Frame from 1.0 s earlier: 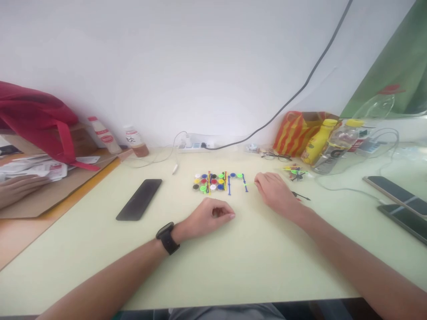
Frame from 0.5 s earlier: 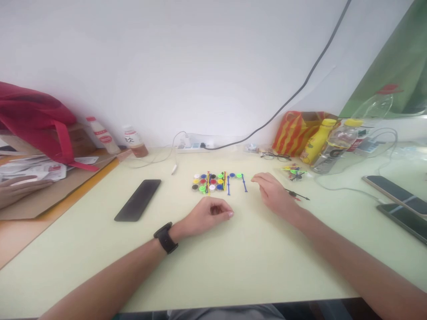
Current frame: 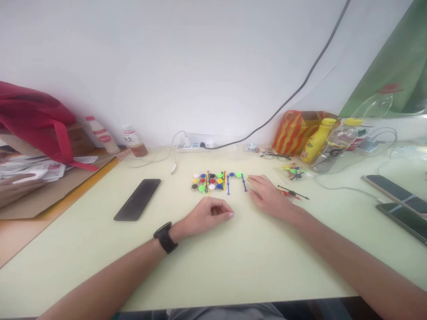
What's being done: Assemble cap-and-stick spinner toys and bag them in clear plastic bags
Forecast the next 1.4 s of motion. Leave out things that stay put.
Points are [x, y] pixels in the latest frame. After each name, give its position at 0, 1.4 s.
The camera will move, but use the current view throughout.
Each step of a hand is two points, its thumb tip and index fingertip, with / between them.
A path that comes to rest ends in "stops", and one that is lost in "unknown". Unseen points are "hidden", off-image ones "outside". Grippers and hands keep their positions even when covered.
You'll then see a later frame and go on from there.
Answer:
right hand: [252, 191]/[245, 184] [247, 197]/[260, 210]

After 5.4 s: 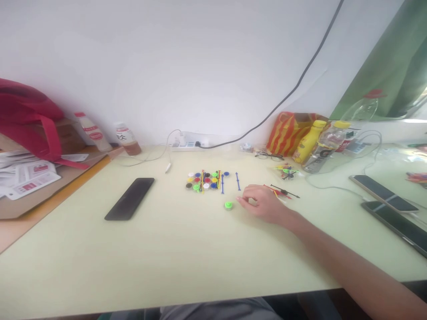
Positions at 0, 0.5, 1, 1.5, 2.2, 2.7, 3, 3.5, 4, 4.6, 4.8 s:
green plastic stick: [236, 201] [235, 203] [229, 207] [222, 210] [223, 209] [225, 209] [226, 213] [229, 212] stops
right hand: [241, 199]/[254, 208] [239, 201]/[251, 210] [237, 208]/[241, 208] [233, 210]/[228, 209] [236, 210]/[235, 213] [236, 206]/[236, 209] [238, 198]/[234, 193] [240, 201]/[235, 192] [234, 209]/[239, 206] [237, 204]/[233, 190] [239, 204]/[236, 181]

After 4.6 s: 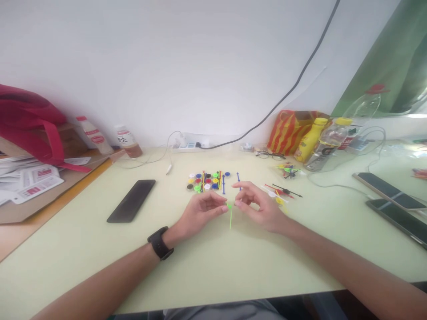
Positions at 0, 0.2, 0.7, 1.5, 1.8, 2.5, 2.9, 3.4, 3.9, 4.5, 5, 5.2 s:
green round cap: [230, 205] [228, 205] [228, 205] [227, 201] [226, 200] [228, 203] [227, 203] [229, 205] [224, 212] [218, 221] [256, 200] [264, 196]
green plastic stick: [231, 214] [230, 213] [230, 213] [230, 203] [230, 206] [231, 206] [231, 208] [232, 212] [235, 227] [232, 223] [262, 200] [268, 196]
left hand: [228, 210]/[226, 205] [227, 209]/[226, 204] [227, 207]/[225, 203] [227, 207]/[225, 201] [226, 204]/[224, 199] [227, 208]/[226, 202] [227, 208]/[224, 202] [229, 211]/[227, 204] [235, 226]/[228, 220] [214, 207]/[212, 213] [218, 210]/[214, 216] [219, 211]/[216, 217]
right hand: [237, 205]/[233, 190] [240, 205]/[236, 181] [235, 208]/[243, 212] [236, 200]/[234, 182] [237, 195]/[249, 217] [236, 201]/[235, 186] [240, 196]/[251, 218] [233, 208]/[238, 208] [233, 220]/[232, 220] [233, 227]/[227, 230] [262, 203]/[259, 203] [270, 198]/[265, 197]

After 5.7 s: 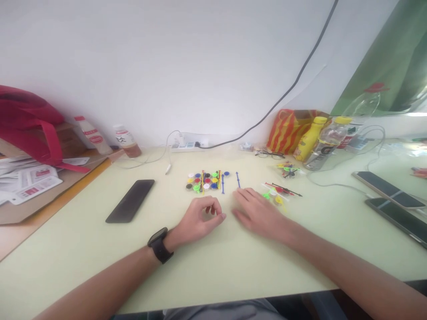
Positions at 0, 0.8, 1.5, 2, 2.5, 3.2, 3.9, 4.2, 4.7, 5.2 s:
blue plastic stick: [238, 180] [237, 208] [242, 221] [238, 212] [238, 203] [225, 190] [235, 178] [235, 180] [235, 180] [240, 196]
blue round cap: [226, 173] [226, 173] [226, 173] [226, 173] [226, 173] [226, 173] [226, 173] [226, 173] [227, 174] [232, 196]
left hand: [224, 214]/[219, 220] [227, 215]/[224, 218] [223, 202]/[222, 211] [226, 206]/[228, 208] [237, 220]/[240, 229] [231, 210]/[228, 222] [235, 220]/[226, 229] [235, 222]/[226, 230] [236, 222]/[226, 231] [229, 215]/[229, 202]
right hand: [238, 210]/[235, 204] [241, 205]/[239, 210] [246, 214]/[248, 220] [243, 212]/[245, 218] [243, 204]/[244, 211] [235, 215]/[223, 206] [237, 202]/[234, 184] [236, 202]/[234, 185] [236, 199]/[233, 187] [241, 194]/[257, 207]

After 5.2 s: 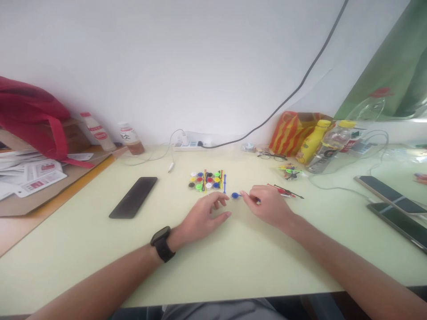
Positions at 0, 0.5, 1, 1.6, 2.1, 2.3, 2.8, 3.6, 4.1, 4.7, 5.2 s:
blue plastic stick: [243, 196] [234, 210] [222, 207] [221, 208] [224, 207] [226, 208] [222, 213] [222, 212] [230, 209] stops
blue round cap: [235, 196] [225, 209] [227, 205] [227, 206] [229, 206] [228, 207] [227, 208] [225, 208] [227, 210] stops
left hand: [231, 214]/[230, 202] [230, 214]/[228, 211] [233, 213]/[234, 206] [232, 211]/[235, 208] [232, 212]/[236, 208] [232, 213]/[235, 207] [232, 214]/[234, 209] [230, 213]/[230, 209] [231, 215]/[233, 211] [228, 210]/[223, 206] [227, 208]/[221, 207]
right hand: [243, 194]/[258, 208] [238, 210]/[255, 216] [235, 212]/[234, 212] [236, 209]/[234, 212] [237, 210]/[236, 214] [237, 210]/[237, 214] [237, 211]/[235, 214] [236, 210]/[236, 214] [236, 207]/[235, 210] [242, 207]/[240, 179] [240, 207]/[259, 221]

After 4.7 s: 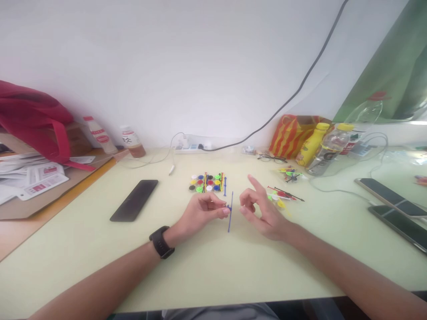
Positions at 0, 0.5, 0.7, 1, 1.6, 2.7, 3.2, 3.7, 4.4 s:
right hand: [243, 209]/[240, 182] [241, 210]/[260, 224] [237, 212]/[246, 213] [234, 213]/[235, 211] [241, 207]/[239, 198] [244, 198]/[260, 222] [236, 209]/[235, 202] [240, 201]/[254, 219] [240, 205]/[240, 199]

